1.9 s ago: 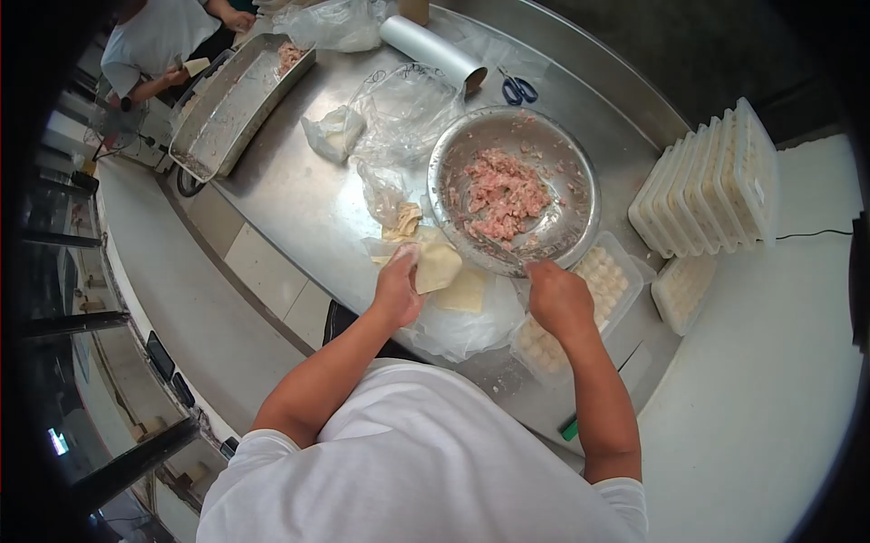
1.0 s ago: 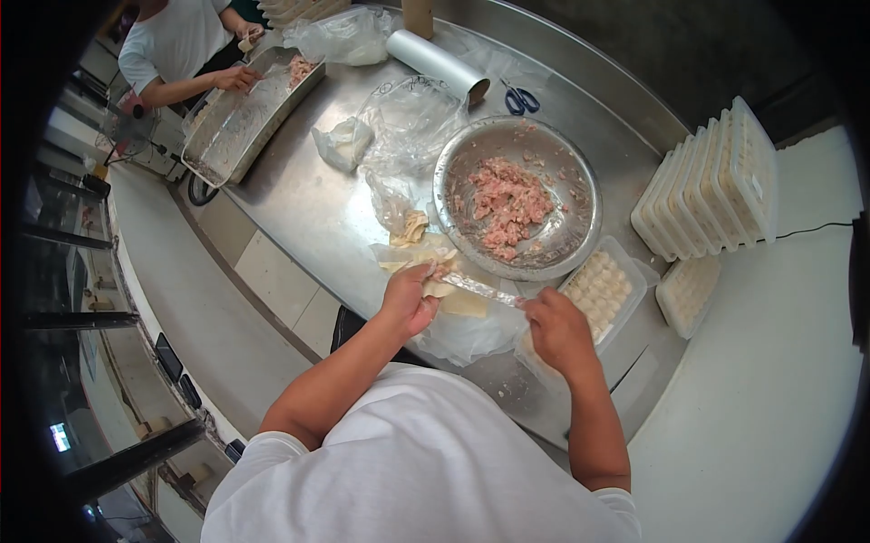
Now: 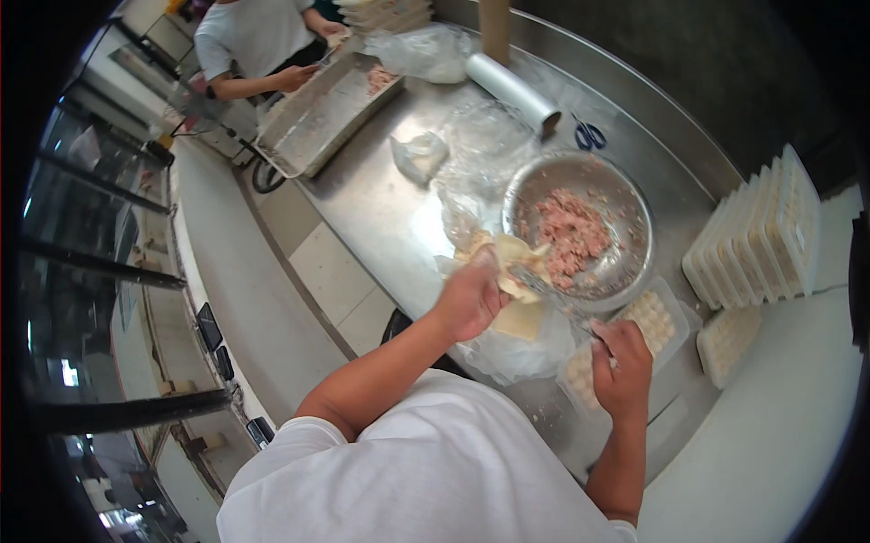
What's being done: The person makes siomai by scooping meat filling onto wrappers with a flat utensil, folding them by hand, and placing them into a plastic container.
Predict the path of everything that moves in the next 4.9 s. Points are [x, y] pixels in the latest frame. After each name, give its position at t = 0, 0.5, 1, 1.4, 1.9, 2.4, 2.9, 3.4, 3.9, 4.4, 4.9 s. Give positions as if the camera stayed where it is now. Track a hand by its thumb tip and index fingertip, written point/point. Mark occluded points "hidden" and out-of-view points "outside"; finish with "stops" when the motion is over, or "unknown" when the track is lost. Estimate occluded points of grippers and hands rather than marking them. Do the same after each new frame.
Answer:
flat metal spreading knife: [555, 299] [623, 356] [640, 352] [671, 393] [671, 367] [597, 296] [581, 291] [566, 297] [546, 309] [558, 300] [561, 320]
yellow siomai wrapper: [511, 265] [536, 296] [577, 363] [596, 391] [597, 404] [595, 400] [595, 400] hidden hidden hidden hidden
yellow siomai wrapper: [519, 319] [519, 319] [519, 319] [519, 319] [519, 319] [519, 319] [529, 315] [499, 279] [509, 274] [495, 277] [527, 288]
left hand: [482, 253]/[508, 243] [547, 312]/[546, 290] [583, 367]/[603, 353] [597, 396]/[605, 388] [585, 401]/[602, 401] [521, 337]/[533, 328] [527, 327]/[530, 321] [481, 252]/[500, 251] [493, 254]/[514, 254] [474, 252]/[498, 250] [545, 310]/[547, 282]
right hand: [598, 346]/[593, 327] [629, 373]/[630, 360] [594, 374]/[594, 363] [648, 397]/[647, 393] [646, 391]/[646, 387] [624, 318]/[617, 310] [610, 314]/[603, 308] [597, 335]/[593, 317] [589, 346]/[583, 330] [595, 336]/[587, 321] [598, 365]/[595, 347]

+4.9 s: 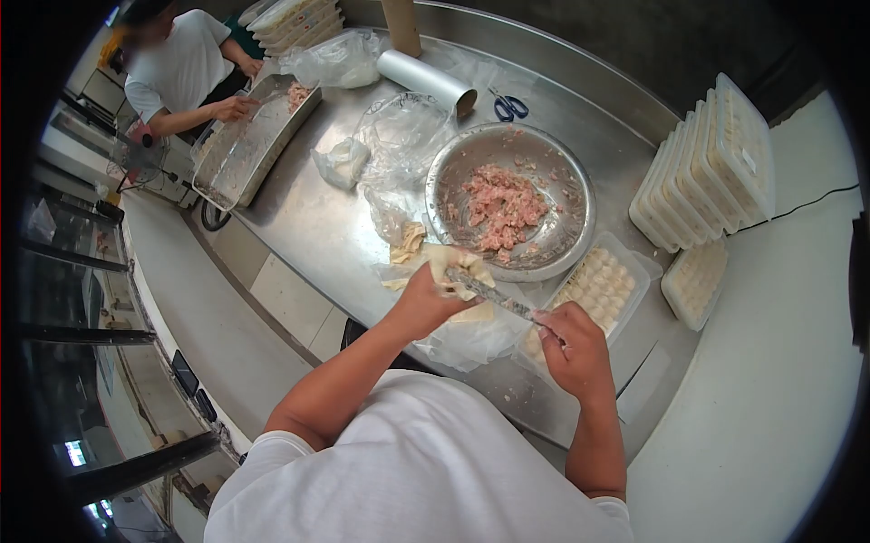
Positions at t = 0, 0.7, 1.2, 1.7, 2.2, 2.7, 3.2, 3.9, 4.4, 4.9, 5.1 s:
flat metal spreading knife: [496, 296] [609, 307] [660, 335] [586, 305] [514, 257] [505, 261] [489, 283] [494, 281] [511, 261] [505, 263] [484, 280]
yellow siomai wrapper: [455, 270] [553, 317] [562, 368] [554, 361] [554, 361] hidden hidden hidden hidden hidden hidden
yellow siomai wrapper: [474, 311] [474, 311] [474, 311] [474, 311] [474, 311] [477, 299] [421, 265] [417, 249] [419, 265] [424, 266] [435, 261]
left hand: [478, 289]/[476, 261] [566, 320]/[571, 302] [556, 373]/[568, 366] [502, 325]/[514, 310] [470, 301]/[470, 293] [475, 313]/[475, 304] [404, 253]/[414, 243] [396, 236]/[415, 225] [397, 253]/[417, 245] [403, 253]/[419, 246] [406, 248]/[434, 237]
right hand: [546, 334]/[537, 317] [566, 331]/[564, 318] [626, 357]/[626, 352] [600, 328]/[595, 314] [559, 269]/[548, 269] [531, 288]/[527, 282] [486, 309]/[487, 308] [533, 321]/[524, 302] [553, 275]/[538, 265] [546, 284]/[535, 273] [527, 308]/[515, 294]

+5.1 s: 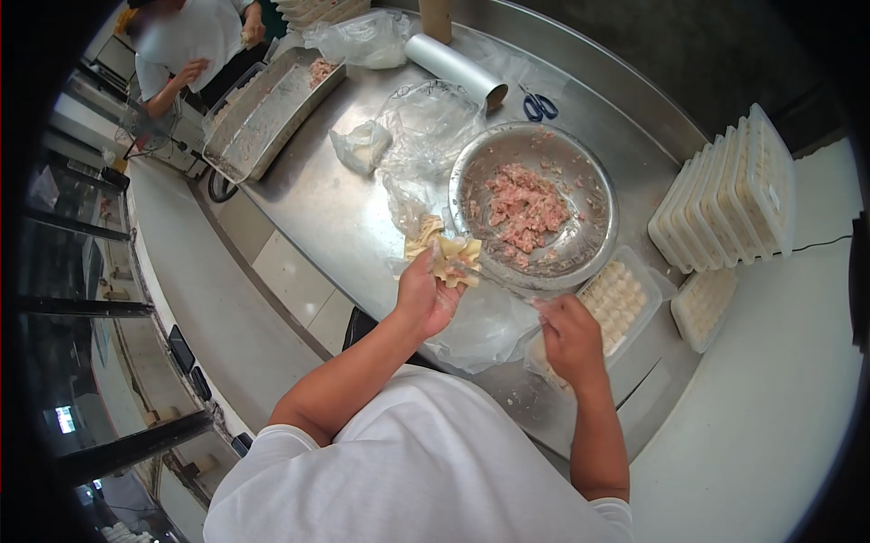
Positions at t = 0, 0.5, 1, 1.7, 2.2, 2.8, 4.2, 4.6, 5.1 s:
flat metal spreading knife: [506, 286] [519, 307] [586, 313] [660, 351] [641, 352] [635, 368] [626, 383] [636, 369] [592, 309]
small plastic bag of wrappers: [362, 148] [362, 148] [362, 148] [362, 148] [362, 148] [362, 148] [358, 151] [448, 285] [477, 317]
yellow siomai wrapper: [455, 261] [481, 268] [503, 300] [557, 368] [566, 383] [569, 384] [555, 361] [555, 361] hidden
left hand: [427, 244]/[456, 235] [486, 294]/[487, 258] [539, 301]/[544, 301] [551, 372]/[569, 368] [553, 380]/[575, 380] [563, 385]/[576, 386] [357, 159]/[347, 150] [445, 294]/[434, 257] [455, 310]/[453, 304]
right hand: [546, 319]/[535, 304] [561, 343]/[553, 328] [539, 345]/[539, 340] [625, 371]/[621, 368] [609, 367]/[608, 365] [604, 378]/[605, 376] [616, 376]/[611, 383] [614, 375]/[609, 379] [563, 341]/[553, 338]

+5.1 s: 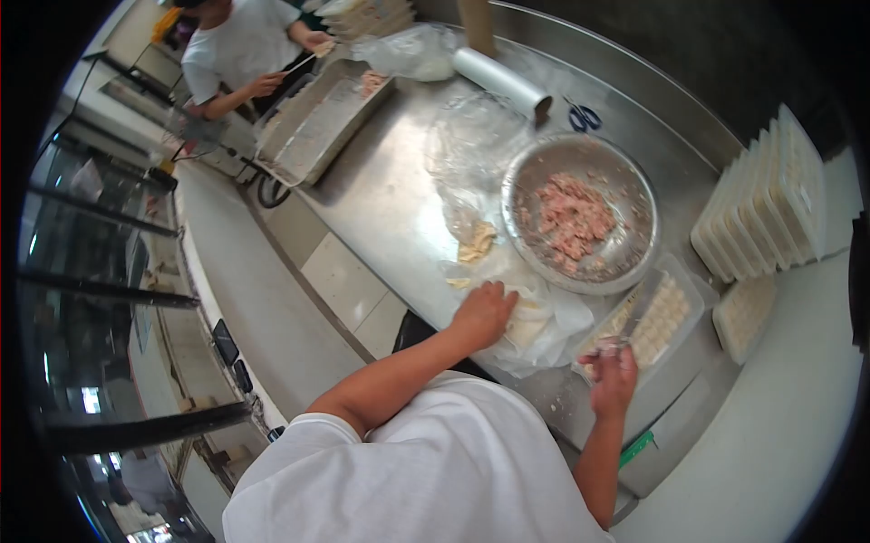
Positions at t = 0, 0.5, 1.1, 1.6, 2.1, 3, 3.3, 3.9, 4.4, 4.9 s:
flat metal spreading knife: [636, 312] [532, 288] [549, 287] [597, 273] [596, 254] [568, 291] [581, 299] [665, 342] [671, 363] [706, 371]
yellow siomai wrapper: hidden hidden [519, 308] [526, 309] [496, 281] [520, 255] [539, 257] [591, 297] [616, 373] [608, 377]
left hand: [504, 314]/[503, 307] [525, 343]/[529, 329] [490, 328]/[511, 296] [511, 326]/[521, 315] [501, 289]/[509, 282] [499, 241]/[519, 239] [509, 243]/[537, 233] [611, 308]/[610, 299] [607, 377]/[628, 369] [595, 375]/[615, 374]
right hand: [608, 344]/[599, 342] [539, 330]/[535, 337] [555, 323]/[558, 323] [627, 289]/[624, 276] [629, 271]/[625, 271] [603, 336]/[598, 318] [616, 343]/[613, 324] [616, 364]/[619, 364] [649, 384]/[649, 379] [673, 386]/[674, 382]

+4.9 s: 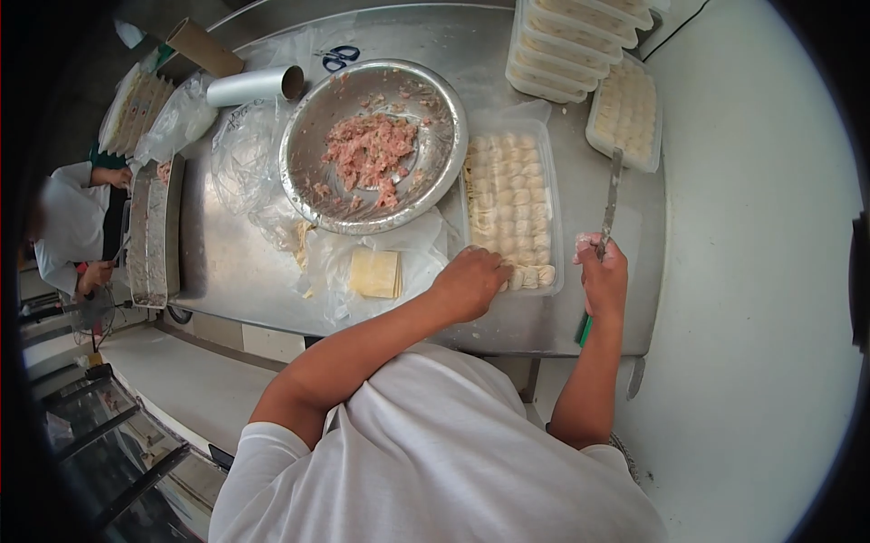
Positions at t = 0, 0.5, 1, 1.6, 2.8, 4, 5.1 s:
flat metal spreading knife: [610, 204] [434, 183] [404, 178] [375, 255] [370, 256] [634, 209] [389, 200]
yellow siomai wrapper: [374, 271] [382, 272] [323, 265] [342, 259] [328, 258] [535, 254] hidden
left hand: [484, 285]/[508, 269] [382, 296]/[388, 272] [301, 258]/[315, 244] [325, 251]/[341, 239] [358, 262]/[346, 233] [535, 261]/[538, 245] [381, 299]/[383, 283]
right hand: [579, 242]/[580, 236] [475, 190]/[469, 184] [447, 173]/[433, 170] [436, 238]/[420, 237] [445, 265]/[425, 255] [600, 242]/[595, 242] [430, 191]/[428, 192]

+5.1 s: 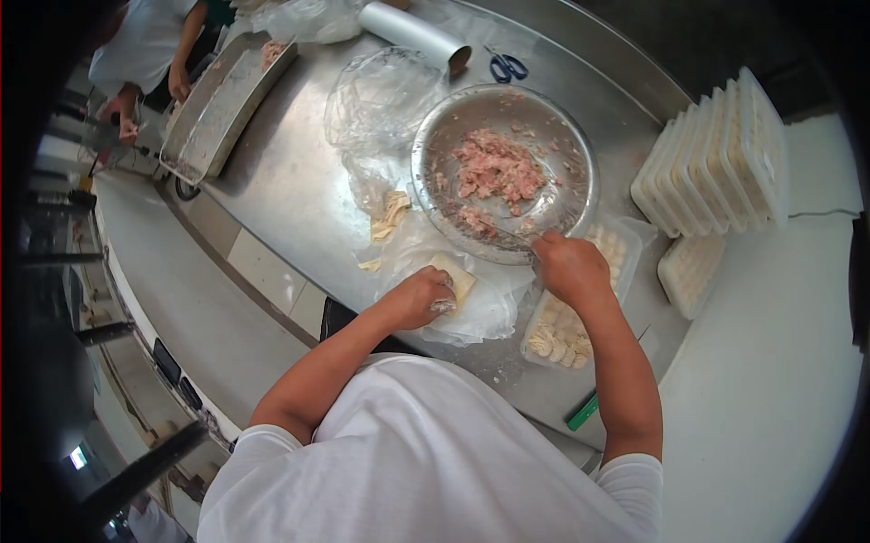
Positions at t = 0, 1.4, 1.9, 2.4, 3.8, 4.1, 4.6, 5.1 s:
flat metal spreading knife: [510, 238] [493, 263] [500, 266] [502, 269] [631, 333] [667, 349] [601, 284] [513, 241]
yellow siomai wrapper: [451, 281] [443, 243] [438, 250] [445, 249] [591, 351] [583, 350] hidden hidden
left hand: [438, 310]/[449, 299] [410, 221]/[446, 210] [408, 223]/[437, 216] [423, 214]/[457, 211] [587, 357]/[605, 344] [575, 354]/[588, 346] [514, 329]/[542, 314] [434, 308]/[449, 295]
right hand: [551, 254]/[546, 253] [540, 295]/[534, 278] [543, 305]/[531, 284] [554, 306]/[548, 286] [603, 353]/[601, 342] [636, 362]/[634, 359] [612, 309]/[610, 296] [548, 274]/[548, 275]

